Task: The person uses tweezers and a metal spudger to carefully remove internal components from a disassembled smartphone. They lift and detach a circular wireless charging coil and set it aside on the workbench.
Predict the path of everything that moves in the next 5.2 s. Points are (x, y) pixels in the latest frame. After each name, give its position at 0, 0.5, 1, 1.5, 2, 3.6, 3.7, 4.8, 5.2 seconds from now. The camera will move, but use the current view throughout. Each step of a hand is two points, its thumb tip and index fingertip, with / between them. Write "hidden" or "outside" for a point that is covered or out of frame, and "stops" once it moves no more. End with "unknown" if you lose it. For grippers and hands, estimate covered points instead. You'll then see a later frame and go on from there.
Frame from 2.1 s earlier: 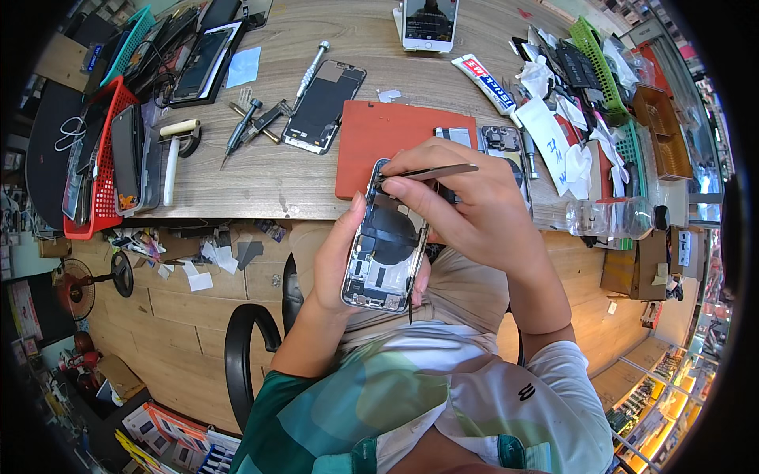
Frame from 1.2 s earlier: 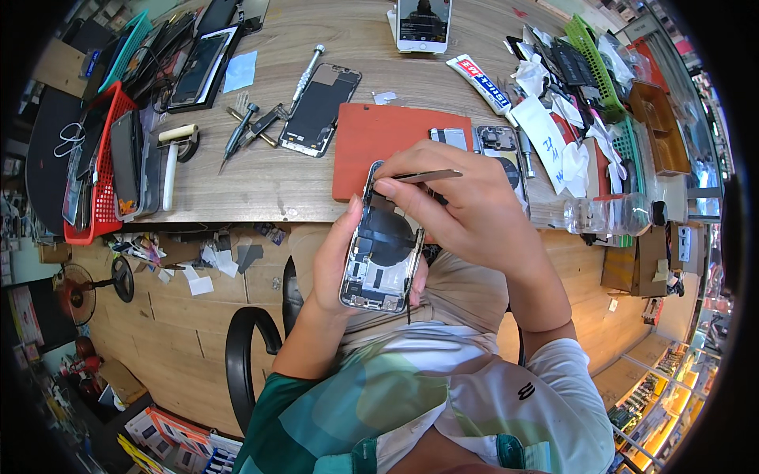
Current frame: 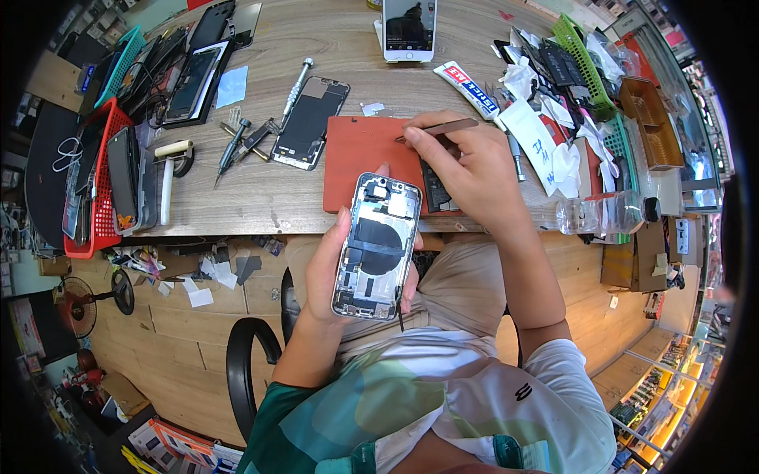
open smartphone housing with charging coil: (377, 246) (376, 245) (364, 235) (317, 163) stops
metal tweezers: (436, 130) (448, 134) (549, 170) (553, 189) (551, 196) stops
left hand: (338, 203)/(386, 173) (339, 204)/(385, 174) (322, 190)/(378, 154) (271, 122)/(326, 79) (269, 131)/(324, 87) (276, 129)/(319, 86) (277, 129)/(318, 87) (270, 130)/(324, 87) (275, 128)/(318, 87)
right hand: (415, 139)/(416, 135) (426, 140)/(425, 137) (535, 162)/(530, 141) (542, 182)/(543, 169) stops

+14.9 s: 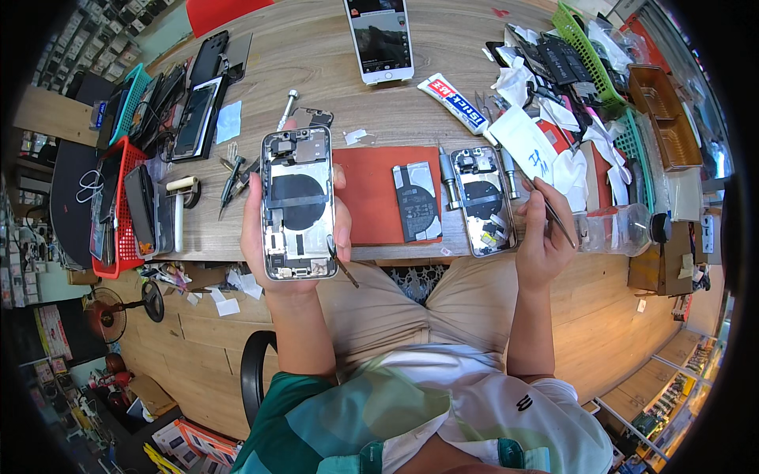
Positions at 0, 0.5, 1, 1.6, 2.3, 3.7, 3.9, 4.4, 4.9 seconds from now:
open smartphone housing with charging coil: (299, 203) (298, 202) (331, 235) (396, 294) (396, 298) (404, 306) (401, 306) (384, 289) (360, 301)
metal tweezers: (548, 207) (548, 207) (569, 211) (458, 270) (453, 267) (439, 242) (439, 256) (461, 246) (395, 152)
left hand: (252, 174)/(296, 125) (251, 174)/(297, 123) (275, 193)/(333, 143) (365, 251)/(425, 221) (367, 251)/(434, 262) (378, 255)/(444, 286) (377, 257)/(444, 283) (348, 243)/(409, 221) (322, 260)/(382, 225)
right hand: (534, 197)/(537, 182) (535, 197)/(537, 181) (556, 203)/(553, 182) (421, 277)/(420, 254) (418, 274)/(412, 256) (414, 263)/(413, 256) (411, 269)/(415, 265) (425, 257)/(426, 260) (372, 166)/(379, 163)

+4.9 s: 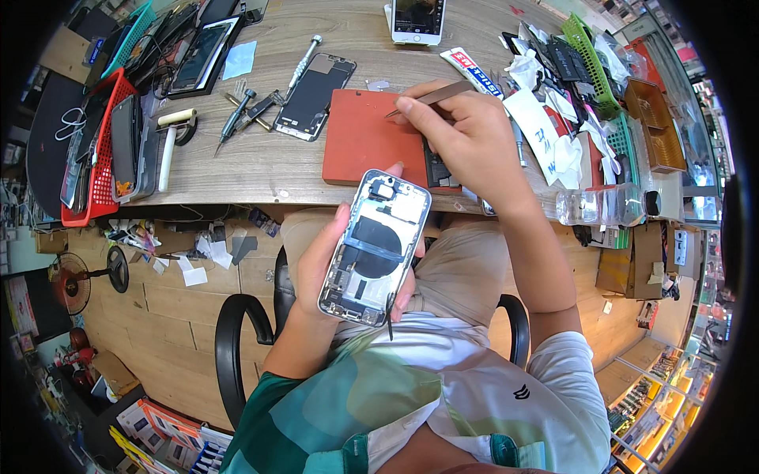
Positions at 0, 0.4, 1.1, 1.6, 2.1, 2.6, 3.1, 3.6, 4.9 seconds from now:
open smartphone housing with charging coil: (375, 248) (361, 238) (359, 235) (352, 236) (358, 240) (384, 258) (400, 267) (401, 267) (411, 281)
metal tweezers: (429, 98) (425, 107) (423, 141) (421, 165) (464, 131) (500, 137) (503, 125) (515, 132) (492, 208)
left hand: (342, 196)/(400, 173) (325, 192)/(381, 163) (322, 188)/(380, 159) (313, 189)/(373, 156) (320, 190)/(380, 158) (347, 195)/(424, 177) (371, 202)/(450, 188) (376, 203)/(451, 200) (386, 218)/(458, 252)
right hand: (408, 106)/(408, 109) (405, 117)/(413, 125) (406, 142)/(405, 127) (404, 155)/(402, 137) (435, 127)/(417, 116) (471, 133)/(451, 112) (485, 121)/(449, 116) (482, 141)/(456, 135) (459, 234)/(446, 214)

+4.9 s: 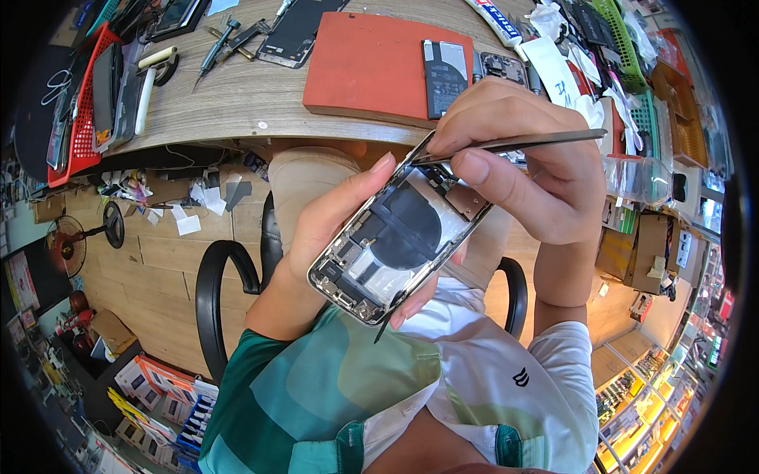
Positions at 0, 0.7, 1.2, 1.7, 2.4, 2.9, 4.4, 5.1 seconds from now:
open smartphone housing with charging coil: (401, 229) (404, 231) (403, 230) (400, 221) (396, 215) (394, 213) (390, 202) (360, 160)
metal tweezers: (508, 145) (501, 152) (497, 142) (520, 126) (445, 180) (434, 182) (622, 147) (541, 191)
left hand: (375, 150)/(460, 199) (380, 152)/(462, 203) (375, 151)/(462, 234) (375, 148)/(459, 188) (373, 145)/(451, 178) (374, 151)/(448, 192) (355, 129)/(440, 114) (279, 121)/(388, 91)
right hand: (464, 172)/(449, 146) (453, 169)/(445, 154) (449, 162)/(444, 152) (483, 137)/(462, 131) (438, 165)/(423, 131) (437, 171)/(429, 145) (632, 148)/(538, 58) (541, 196)/(502, 155)

